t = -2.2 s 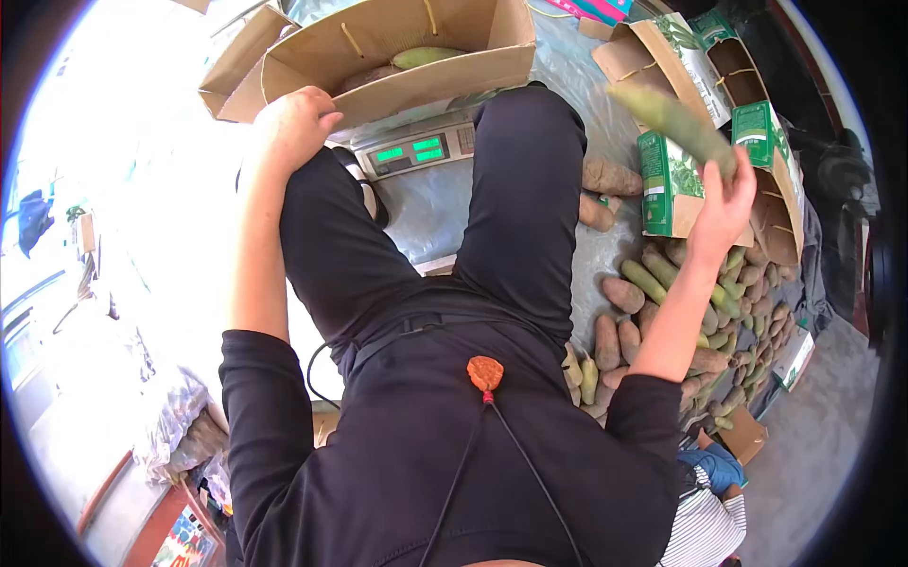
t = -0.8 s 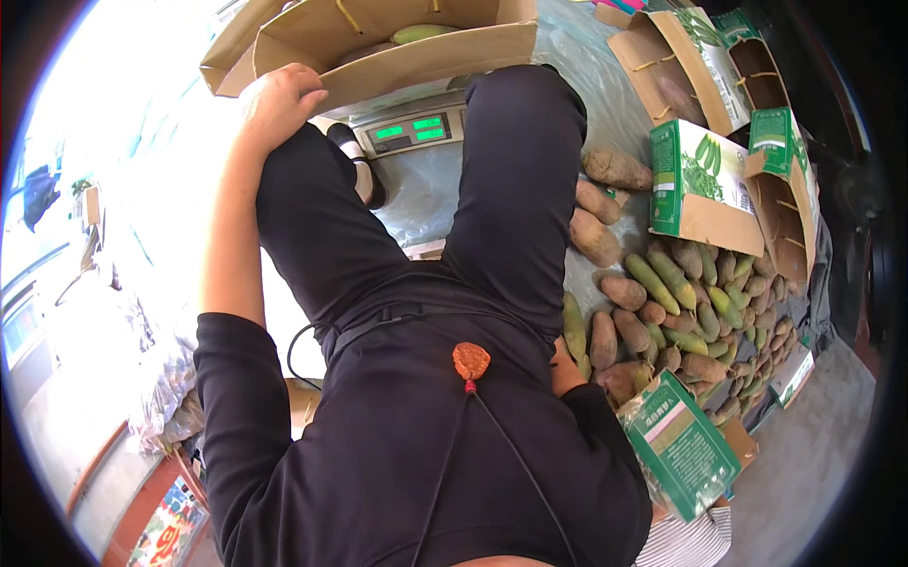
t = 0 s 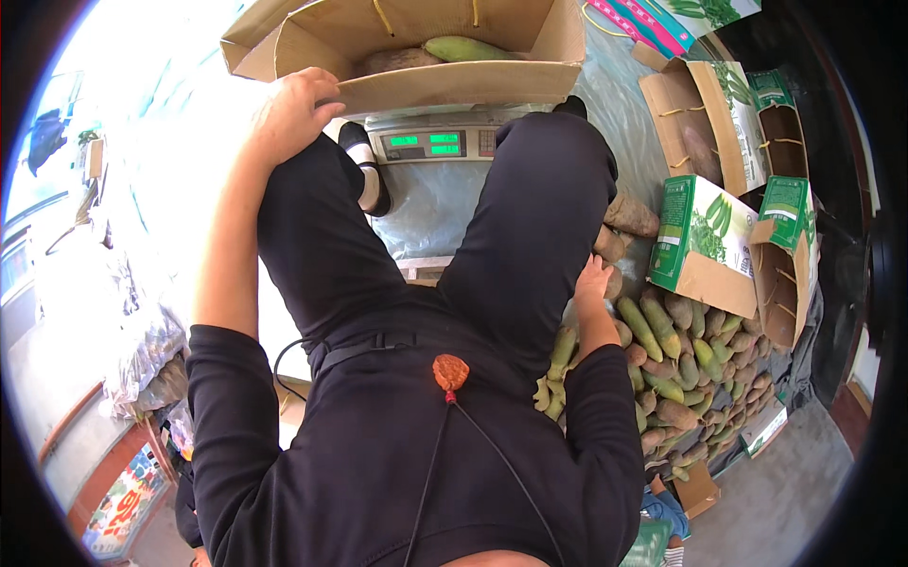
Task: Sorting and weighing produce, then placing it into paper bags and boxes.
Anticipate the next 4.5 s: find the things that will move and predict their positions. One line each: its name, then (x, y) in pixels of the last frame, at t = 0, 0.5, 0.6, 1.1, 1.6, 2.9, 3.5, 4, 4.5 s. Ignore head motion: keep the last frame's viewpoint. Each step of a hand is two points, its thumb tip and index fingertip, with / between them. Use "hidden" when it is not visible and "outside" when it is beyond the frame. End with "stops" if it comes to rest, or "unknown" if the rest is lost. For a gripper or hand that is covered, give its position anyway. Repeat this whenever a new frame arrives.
open cardboard produce box with yellow handles: (428, 51) (427, 49) (427, 48) (415, 52) (416, 68) (430, 57) (421, 58) stops
large brown root vegetable: (607, 279) (634, 225) (656, 205) (517, 15) hidden (496, 56) stops
thick dark green radish: hidden hidden hidden hidden hidden hidden (667, 206) outside (375, 63)
right hand: (582, 276)/(582, 260) (618, 237)/(659, 228) (646, 212)/(687, 202) (517, 30)/outside (631, 143)/(646, 117) (569, 322)/(585, 308) (659, 220)/(699, 194) outside outside

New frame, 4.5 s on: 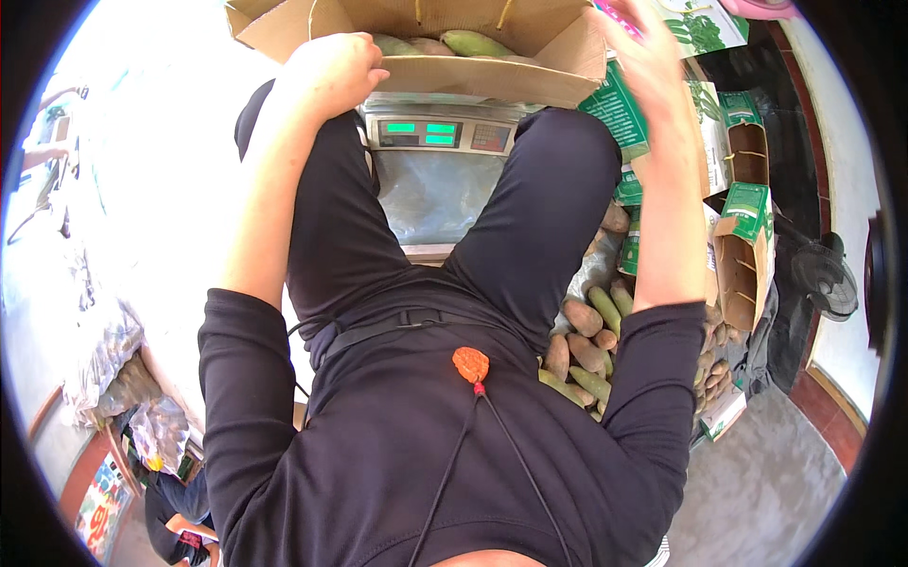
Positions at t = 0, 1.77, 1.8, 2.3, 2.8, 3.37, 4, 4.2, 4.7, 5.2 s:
open cardboard produce box with yellow handles: (457, 48) (486, 42) (480, 38) (483, 34) (464, 34) (463, 50) (467, 46) (471, 42) (478, 31) (480, 32)
green and white cardboard produce box: (619, 111) (729, 157) (730, 159) (773, 180) (796, 134) (774, 150) (774, 150) (774, 150) (774, 150) (641, 120)
left hand: (379, 69)/(365, 67) (391, 56)/(379, 50) (393, 55)/(381, 48) (376, 67)/(370, 62) (368, 73)/(360, 66) (366, 64)/(360, 58) (370, 60)/(363, 57) (371, 66)/(367, 58) stops
right hand: (592, 16)/outside (781, 237)/(774, 219) (779, 239)/(773, 222) (800, 241)/(800, 235) (819, 180)/(824, 194) (640, 206)/(646, 199) (535, 241)/(538, 235) (538, 241)/(539, 234) (607, 191)/(598, 188) (639, 171)/(638, 169)

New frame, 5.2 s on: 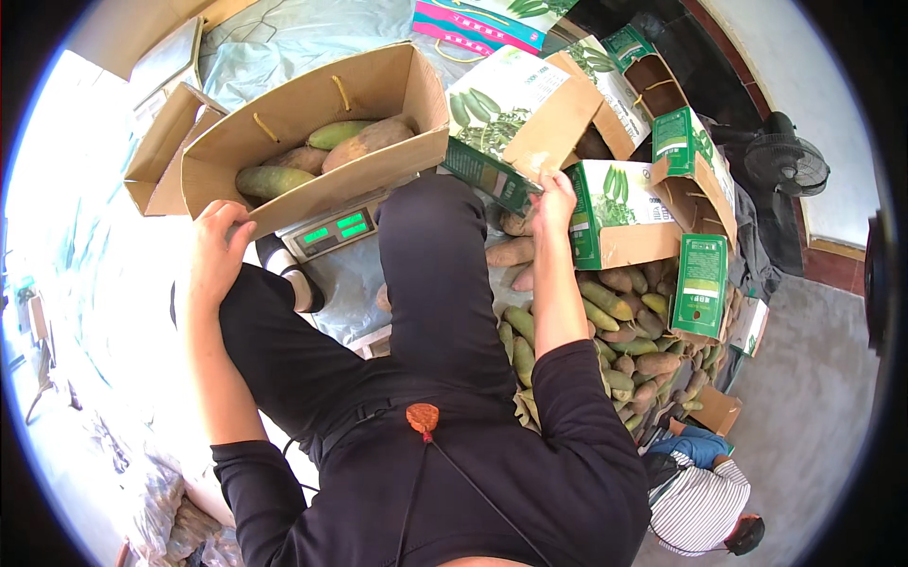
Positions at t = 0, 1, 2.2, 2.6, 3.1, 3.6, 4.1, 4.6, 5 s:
open cardboard produce box with yellow handles: (318, 139) (319, 135) (299, 155) (299, 150) (313, 147) (312, 150) (315, 149) (329, 141) (324, 141)
green and white cardboard produce box: (519, 125) (559, 90) (566, 79) stops
oblong brown root vegetable: (509, 251) (509, 251) (509, 251) (509, 251) (509, 251) (509, 251) (533, 246) (546, 252) (544, 205)
left hand: (247, 226)/(243, 220) (253, 221)/(247, 216) (243, 223)/(239, 217) (232, 225)/(227, 211) (198, 182)/(183, 159) (204, 186)/(182, 171) (203, 185)/(182, 168) (216, 175)/(190, 160) (215, 178)/(186, 160)
right hand: (545, 170)/(544, 168) (560, 150)/(560, 152) (473, 50)/(473, 39) (434, 79)/(458, 61) (439, 99)/(465, 100) (476, 95)/(480, 96) (491, 260)/(494, 248) (509, 253)/(507, 247) (524, 209)/(545, 194)

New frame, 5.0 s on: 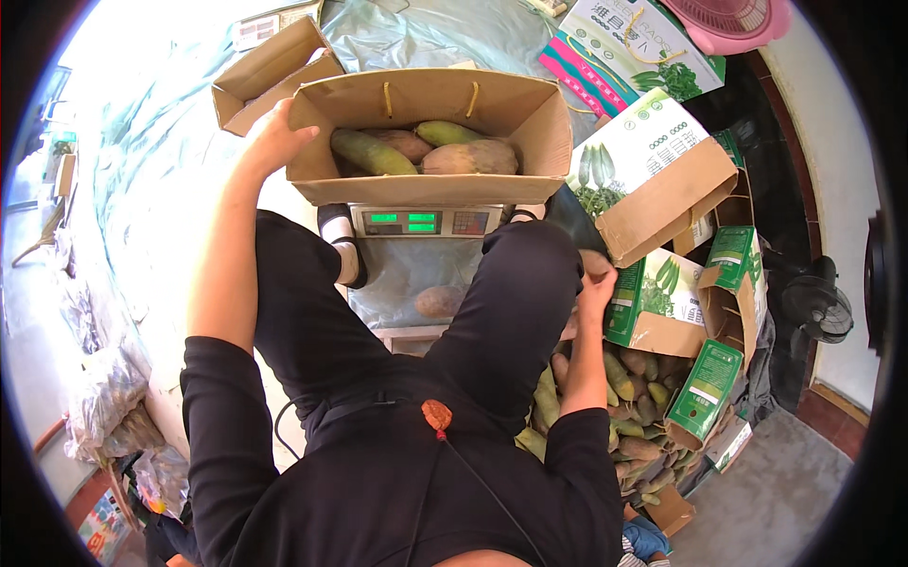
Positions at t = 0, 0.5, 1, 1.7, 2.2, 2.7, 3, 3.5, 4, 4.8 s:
open cardboard produce box with yellow handles: (430, 137) (420, 136) (418, 137) (422, 137) (390, 134) (287, 156) (228, 236) (215, 282) (218, 280) (255, 424)
oblong brown root vegetable: (593, 268) (587, 115) (437, 127) (437, 127) (437, 127) (437, 127) (437, 127) (437, 127) (437, 127) hidden
left hand: (313, 129)/(287, 98) (310, 133)/(286, 102) (309, 132)/(287, 106) (306, 147)/(294, 163) (270, 149)/(277, 160) (212, 203)/(212, 211) (183, 304)/(187, 307) (191, 341)/(173, 344) (235, 302)/(237, 299) (247, 456)/(249, 458)
right hand: (578, 267)/(600, 260) (583, 128)/(611, 97) (529, 97)/(541, 82) (550, 135)/(566, 137) (534, 121)/(549, 127) (387, 100)/(405, 94) (289, 169)/(303, 158) (403, 140)/(409, 136) (470, 176)/(473, 170) (481, 183)/(480, 176)

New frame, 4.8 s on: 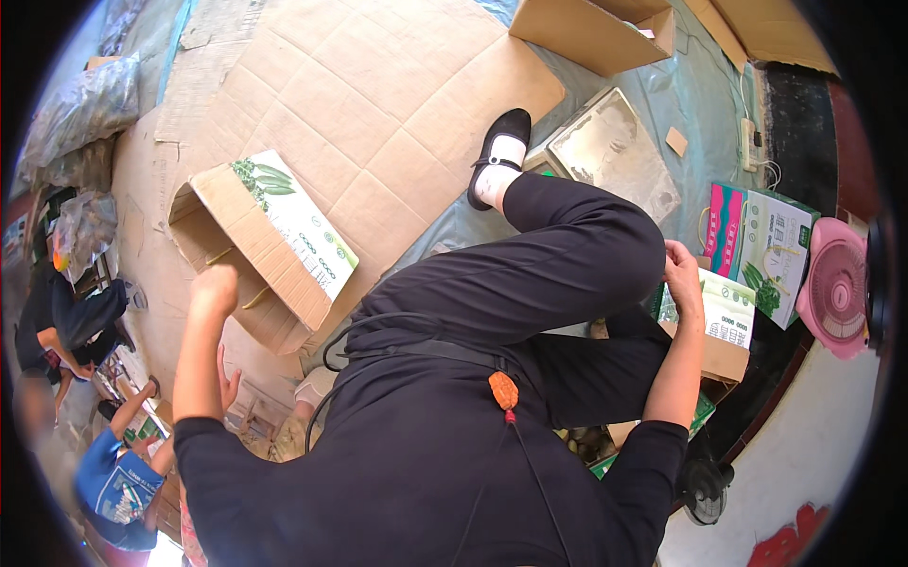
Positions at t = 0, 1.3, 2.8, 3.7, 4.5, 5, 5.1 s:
open cardboard produce box with yellow handles: (264, 252) (257, 278) hidden hidden hidden hidden hidden
green and white cardboard produce box: (717, 326) (717, 326) (717, 326) (703, 327) (757, 277) (712, 203) (712, 204)
left hand: (230, 283)/(229, 285) (485, 164)/(490, 147) (518, 126)/(518, 128) (705, 220)/(698, 216) (713, 231)/(720, 226) (712, 192)/(716, 185) (710, 194)/(713, 185)
right hand: (658, 252)/(657, 243) (656, 277)/(663, 258) (746, 326)/(754, 312) (672, 333)/(674, 331) (733, 325)/(737, 320) (685, 246)/(683, 237) (685, 247)/(684, 240)

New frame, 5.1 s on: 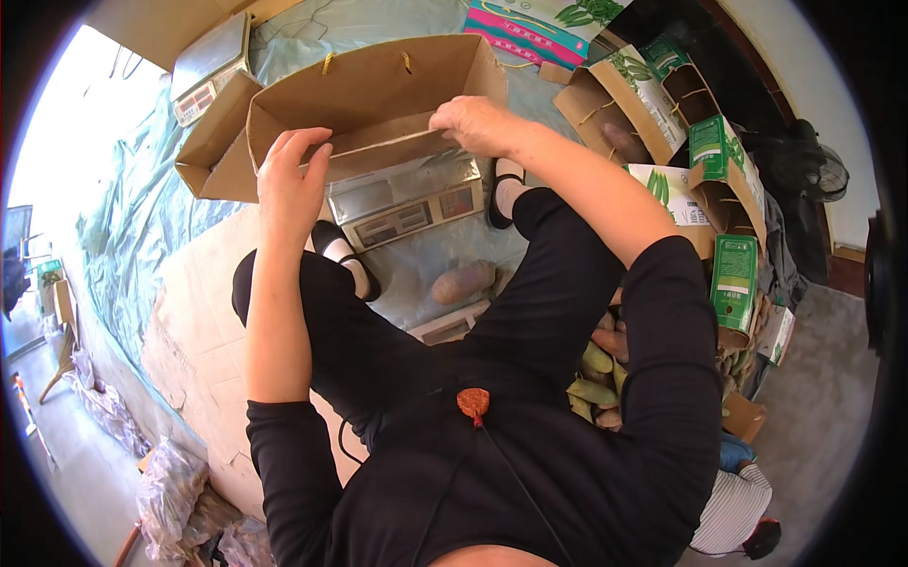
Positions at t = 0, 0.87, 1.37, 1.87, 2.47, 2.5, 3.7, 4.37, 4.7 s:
green and white cardboard produce box: (376, 111) (389, 144) (400, 143) (398, 139) (420, 131) (431, 130) (404, 137) stops
plump reddish-brown root vegetable: (464, 282) (464, 282) (464, 282) hidden hidden hidden (545, 235) (555, 238) (555, 238)
tapered green radish: hidden hidden hidden hidden (618, 337) (618, 337) (618, 337) (618, 337) (581, 286)
left hand: (324, 145)/(323, 133) (365, 191)/(359, 165) (360, 189)/(359, 163) (351, 194)/(353, 167) (375, 193)/(378, 166) (375, 193)/(378, 166) (354, 198)/(356, 171) (353, 195)/(354, 168) (365, 199)/(363, 174)
right hand: (448, 134)/(439, 133) (470, 146)/(457, 128) (577, 171)/(572, 156) (503, 276)/(503, 258) (466, 278)/(463, 270) (471, 277)/(468, 269) (521, 264)/(539, 242) (571, 275)/(587, 277) (589, 273)/(602, 277)

